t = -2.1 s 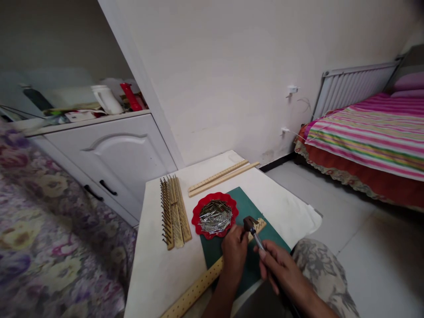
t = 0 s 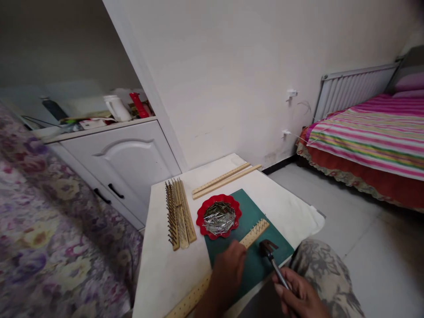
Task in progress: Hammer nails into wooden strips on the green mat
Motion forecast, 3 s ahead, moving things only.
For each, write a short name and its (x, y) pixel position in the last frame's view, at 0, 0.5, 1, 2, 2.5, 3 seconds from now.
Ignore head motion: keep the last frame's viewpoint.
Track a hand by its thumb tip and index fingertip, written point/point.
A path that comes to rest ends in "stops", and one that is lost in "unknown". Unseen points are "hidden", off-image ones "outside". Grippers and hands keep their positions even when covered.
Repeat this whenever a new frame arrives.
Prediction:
claw hammer with metal shaft: (275, 266) (286, 276) (288, 284) (290, 278) (279, 260) (268, 246)
small steel nail: (235, 235) (273, 299) (275, 303) (252, 230) stops
left hand: (243, 255)/(248, 259) (277, 303)/(281, 309) (279, 305)/(277, 309) (251, 234)/(254, 237) stops
right hand: (274, 283)/(275, 287) (284, 297)/(284, 293) (285, 305)/(284, 299) (288, 295)/(286, 295) (280, 263)/(277, 273) (266, 248)/(263, 254)

